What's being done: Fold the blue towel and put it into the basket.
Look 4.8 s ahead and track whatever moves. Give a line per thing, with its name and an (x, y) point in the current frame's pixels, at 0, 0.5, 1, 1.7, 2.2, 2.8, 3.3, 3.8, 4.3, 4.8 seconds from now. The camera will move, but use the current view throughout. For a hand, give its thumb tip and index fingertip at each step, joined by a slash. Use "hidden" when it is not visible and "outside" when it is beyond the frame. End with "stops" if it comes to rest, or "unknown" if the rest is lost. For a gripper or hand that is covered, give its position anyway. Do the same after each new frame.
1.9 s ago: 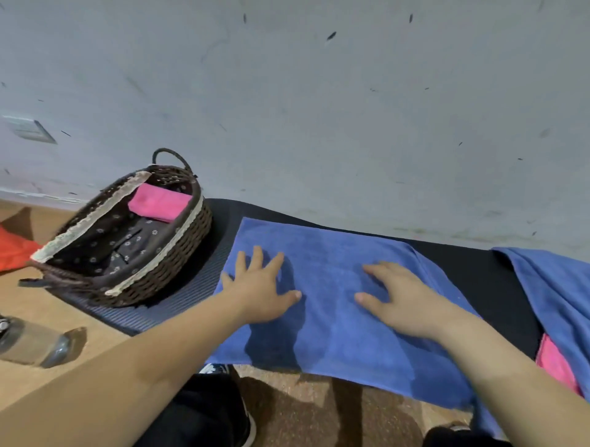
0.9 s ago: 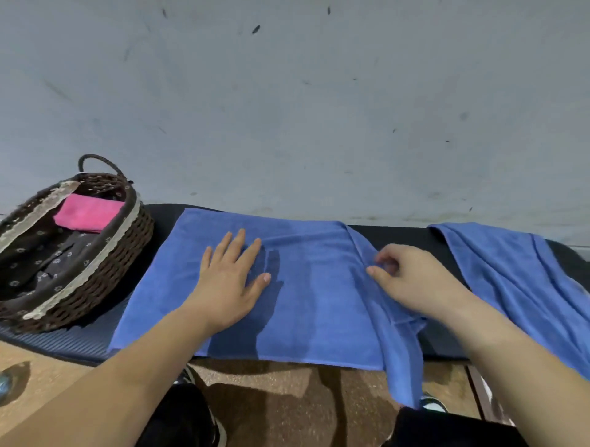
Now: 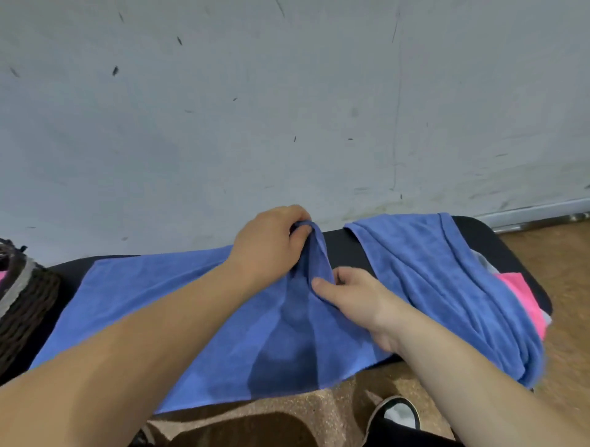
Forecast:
blue towel: (230, 323) (229, 292) (232, 303) (237, 299) (224, 320) (215, 329) (192, 327) (232, 321) (208, 309) (191, 328)
left hand: (303, 224)/(308, 226) (336, 250)/(331, 221) (361, 292)/(350, 251) (371, 284)/(364, 243) (402, 387)/(376, 349) (370, 340)/(361, 348) (341, 338)/(337, 353) (403, 339)/(383, 348) (264, 334)/(253, 354) (133, 349)/(125, 365)
right hand: (312, 279)/(322, 300) (378, 273)/(376, 270) (386, 279)/(389, 252) (383, 280)/(382, 280) (384, 298)/(390, 302) (368, 293)/(393, 300) (354, 261)/(339, 245) (399, 234)/(390, 214) (297, 215)/(298, 208) (175, 242)/(178, 242)

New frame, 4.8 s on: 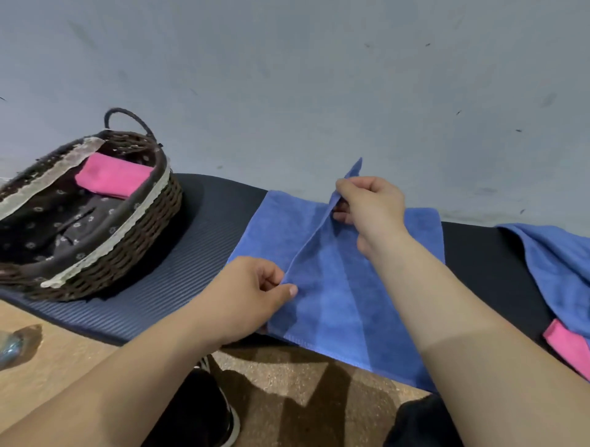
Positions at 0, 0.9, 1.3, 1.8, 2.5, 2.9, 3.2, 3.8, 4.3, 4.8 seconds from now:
blue towel: (341, 281) (312, 281) (304, 281) (328, 279) (354, 284) (358, 287) (382, 280) (395, 279) (390, 279) (400, 316)
left hand: (295, 284)/(282, 297) (234, 276)/(221, 284) (226, 276)/(214, 283) (270, 284)/(256, 271) (353, 317)/(327, 265) (345, 299)/(331, 243) (361, 281)/(353, 237) (334, 358)/(359, 297) (303, 315)/(317, 304) (310, 309)/(310, 300)
right hand: (339, 186)/(344, 186) (288, 193)/(283, 192) (270, 191)/(266, 193) (320, 233)/(337, 209) (393, 319)/(426, 296) (384, 306)/(393, 259) (402, 285)/(428, 250) (416, 347)/(416, 287) (463, 353)/(435, 314) (520, 357)/(524, 368)

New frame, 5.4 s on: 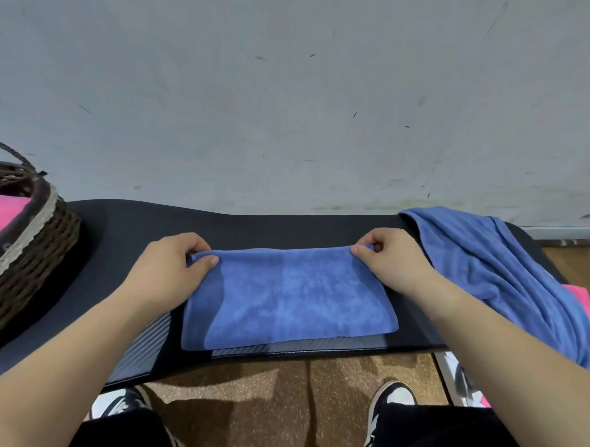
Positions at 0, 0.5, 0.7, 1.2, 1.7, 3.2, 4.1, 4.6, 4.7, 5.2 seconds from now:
blue towel: (289, 297) (289, 293) (287, 293) (274, 291) (266, 289) (315, 288) (293, 283) (311, 285) stops
left hand: (210, 256)/(210, 261) (213, 257)/(213, 244) (221, 267)/(213, 245) (214, 262)/(210, 263) (214, 233)/(210, 234) (309, 308)/(301, 261) (278, 263)/(271, 244) (303, 287)/(308, 268) (315, 294)/(314, 266) (324, 300)/(302, 258)
right hand: (355, 246)/(358, 254) (357, 242)/(360, 243) (335, 247)/(336, 233) (304, 290)/(309, 244) (312, 262)/(311, 248) (318, 297)/(322, 231) (306, 310)/(311, 250) (319, 289)/(314, 260) (327, 283)/(312, 261) (325, 258)/(319, 257)

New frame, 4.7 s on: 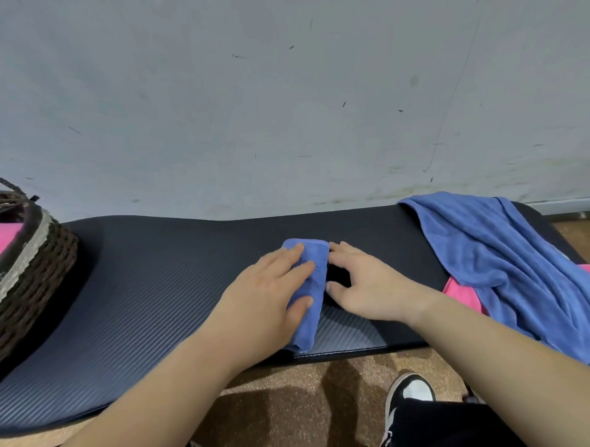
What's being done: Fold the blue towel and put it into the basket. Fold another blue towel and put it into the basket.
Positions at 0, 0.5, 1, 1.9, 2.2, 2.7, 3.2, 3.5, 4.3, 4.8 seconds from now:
blue towel: (306, 290) (305, 290) (286, 286) outside outside outside outside outside outside outside
left hand: (308, 297)/(308, 268) (318, 303)/(295, 260) (281, 308)/(255, 283) outside outside outside outside (7, 287)/(29, 262) (105, 259)/(129, 232) (374, 265)/(382, 245)
right hand: (323, 284)/(308, 262) (320, 258)/(314, 257) (313, 292)/(297, 231) (56, 315)/(72, 267) outside outside outside outside (89, 245)/(100, 231) (414, 237)/(417, 213)

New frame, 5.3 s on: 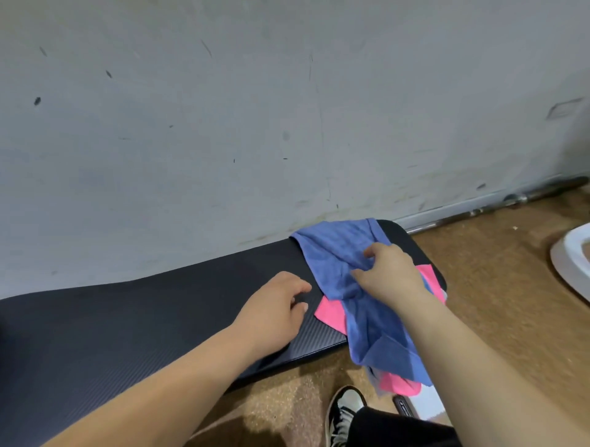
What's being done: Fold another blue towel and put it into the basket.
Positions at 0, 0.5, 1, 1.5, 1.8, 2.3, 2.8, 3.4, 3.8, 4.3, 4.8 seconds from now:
blue towel: (364, 295) (368, 282) (319, 327) (218, 349) (239, 347) (241, 345) (227, 354) (125, 363) (18, 432) outside (123, 364)
loose pink towel: (431, 281) (431, 281) (431, 281) (402, 304) (406, 299) (418, 294) (404, 278) stops
grey towel: hidden hidden hidden (311, 264) (311, 264) (332, 249) (351, 232) stops
left hand: (303, 304)/(311, 288) (321, 275)/(327, 279) (276, 273)/(269, 261) (162, 260)/(171, 274) (221, 292)/(233, 298) (231, 316)/(224, 328) (209, 290)/(206, 305) (96, 314)/(86, 332) outside outside (11, 327)/(14, 326)
right hand: (358, 273)/(365, 259) (327, 290)/(341, 277) (312, 245)/(297, 244) (299, 314)/(312, 285) (303, 305)/(318, 282) (316, 279)/(327, 258) (234, 313)/(253, 303) (167, 244)/(173, 260) (215, 285)/(191, 290) (206, 286)/(211, 302) (210, 261)/(210, 267)

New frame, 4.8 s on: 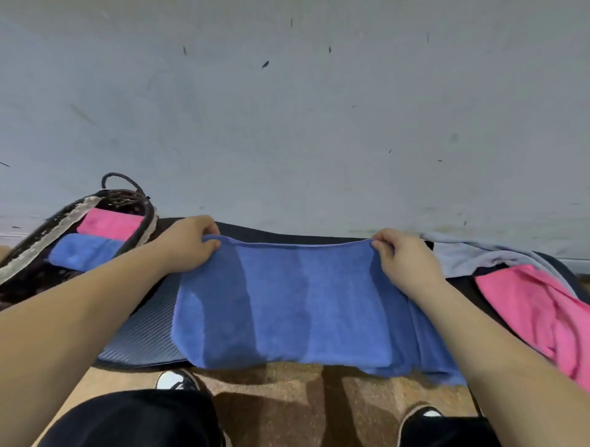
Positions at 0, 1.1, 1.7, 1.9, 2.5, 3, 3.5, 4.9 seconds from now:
blue towel: (309, 304) (307, 302) (287, 302) (297, 300) (296, 296) (296, 296) (291, 290) (350, 292)
left hand: (215, 242)/(216, 242) (203, 295)/(188, 301) (187, 274)/(164, 288) (176, 294)/(163, 295) (255, 259)/(240, 234) (241, 259)/(232, 235) (392, 305)/(387, 288) (434, 261)/(428, 242)
right hand: (378, 240)/(373, 245) (276, 307)/(285, 270) (274, 294)/(285, 259) (274, 294)/(285, 258) (285, 300)/(302, 260) (286, 287)/(292, 254) (434, 285)/(432, 272) (463, 288)/(471, 305)

